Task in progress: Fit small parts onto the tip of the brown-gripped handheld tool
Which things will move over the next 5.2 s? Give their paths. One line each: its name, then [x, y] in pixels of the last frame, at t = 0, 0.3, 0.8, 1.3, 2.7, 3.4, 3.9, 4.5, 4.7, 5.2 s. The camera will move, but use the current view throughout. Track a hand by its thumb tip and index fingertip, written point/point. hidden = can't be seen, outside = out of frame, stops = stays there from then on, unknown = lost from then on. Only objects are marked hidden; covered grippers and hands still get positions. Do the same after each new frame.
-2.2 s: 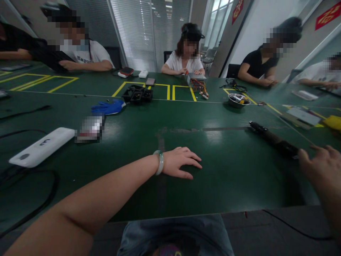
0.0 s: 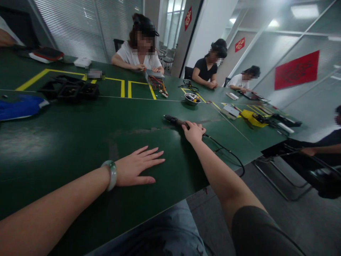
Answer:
brown-gripped corded electric screwdriver: [182, 124] [142, 128] [120, 135] [119, 139] [91, 146] [94, 145] [93, 145] [98, 146] stops
left hand: [154, 181]/[166, 160] [153, 159]/[156, 142] [140, 141]/[137, 128] [141, 143]/[136, 135] [121, 147]/[113, 143] [137, 143]/[137, 139] [137, 145]/[138, 142] [140, 147]/[141, 144] stops
right hand: [184, 126]/[186, 122] [146, 130]/[147, 125] [146, 139]/[151, 121] [148, 143]/[145, 129] [166, 136]/[166, 136] [152, 145]/[157, 142] [160, 144]/[157, 143] [151, 147]/[151, 147] stops

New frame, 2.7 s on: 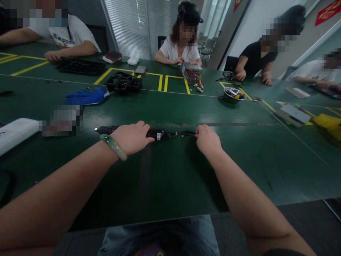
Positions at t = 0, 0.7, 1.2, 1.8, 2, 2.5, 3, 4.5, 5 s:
brown-gripped corded electric screwdriver: [132, 132] [133, 132] [133, 132] [137, 133] [137, 133] [137, 133] [137, 133] [170, 130] [261, 135]
left hand: [154, 138]/[148, 133] [168, 137]/[169, 133] [168, 139]/[169, 136] [171, 142]/[171, 139] [172, 142]/[172, 139] [171, 142]/[173, 139] [171, 142]/[173, 140] [170, 164]/[168, 162] [171, 164]/[168, 162]
right hand: [198, 134]/[197, 134] [182, 142]/[188, 140] [191, 142]/[187, 140] [181, 144]/[181, 143] [180, 145]/[180, 144] [179, 143]/[180, 143] [177, 142]/[178, 142] [205, 133]/[205, 133] [282, 159]/[287, 162]

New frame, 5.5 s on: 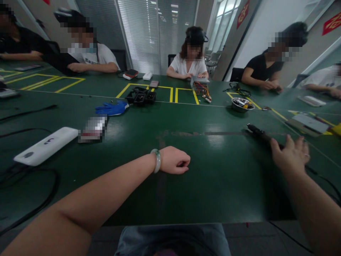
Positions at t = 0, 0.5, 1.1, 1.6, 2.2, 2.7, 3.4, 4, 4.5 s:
brown-gripped corded electric screwdriver: [273, 143] [271, 141] [263, 140] [196, 138] [167, 145] [163, 146] stops
left hand: [187, 170]/[183, 167] [187, 169]/[184, 167] [188, 169]/[184, 166] [192, 156]/[198, 150] [188, 146]/[195, 134] [191, 153]/[199, 147] [188, 150]/[195, 144] [188, 151]/[194, 147] [188, 151]/[194, 143]
right hand: [275, 142]/[289, 138] [259, 137]/[273, 137] [259, 138]/[261, 135] [196, 141]/[193, 132] [182, 148]/[179, 138] [213, 164]/[213, 165] [204, 145]/[205, 145] [204, 149]/[203, 149] [203, 147]/[202, 147]

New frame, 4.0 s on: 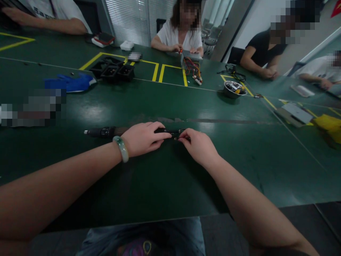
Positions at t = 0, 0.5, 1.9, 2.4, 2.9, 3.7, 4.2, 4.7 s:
left hand: [162, 141]/[171, 136] [162, 140]/[171, 131] [170, 139]/[170, 133] [170, 137]/[170, 133] [169, 137]/[169, 134] [169, 138]/[169, 135] [177, 173]/[177, 171] [175, 213]/[197, 188]
right hand: [182, 139]/[181, 139] [181, 136]/[181, 136] [179, 138]/[178, 134] [179, 138]/[178, 135] [178, 138]/[176, 134] [177, 136]/[171, 132] stops

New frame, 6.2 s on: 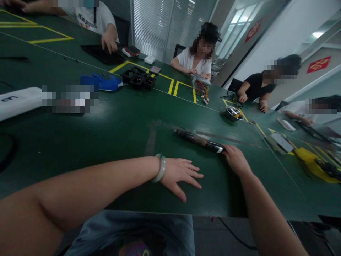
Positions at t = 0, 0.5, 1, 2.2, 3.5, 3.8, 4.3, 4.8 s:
brown-gripped corded electric screwdriver: [200, 141] [259, 155] hidden [150, 134] stops
left hand: [185, 204]/[205, 189] [185, 206]/[205, 191] [186, 206]/[205, 190] [191, 147]/[200, 142] [179, 142]/[179, 140] [180, 143]/[179, 141] [182, 145]/[181, 142] [179, 143]/[180, 141]
right hand: [224, 152]/[221, 147] [273, 179]/[276, 177] unknown

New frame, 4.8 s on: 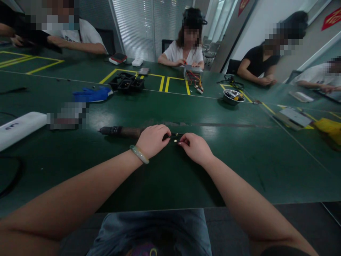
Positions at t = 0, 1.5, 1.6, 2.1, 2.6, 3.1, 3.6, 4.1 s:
right hand: [181, 143]/[182, 143] [175, 139]/[177, 138] [174, 139]/[177, 138] [175, 139]/[176, 139] [174, 138]/[176, 138] [174, 137]/[176, 137] [175, 134]/[176, 133] [174, 138]/[175, 137]

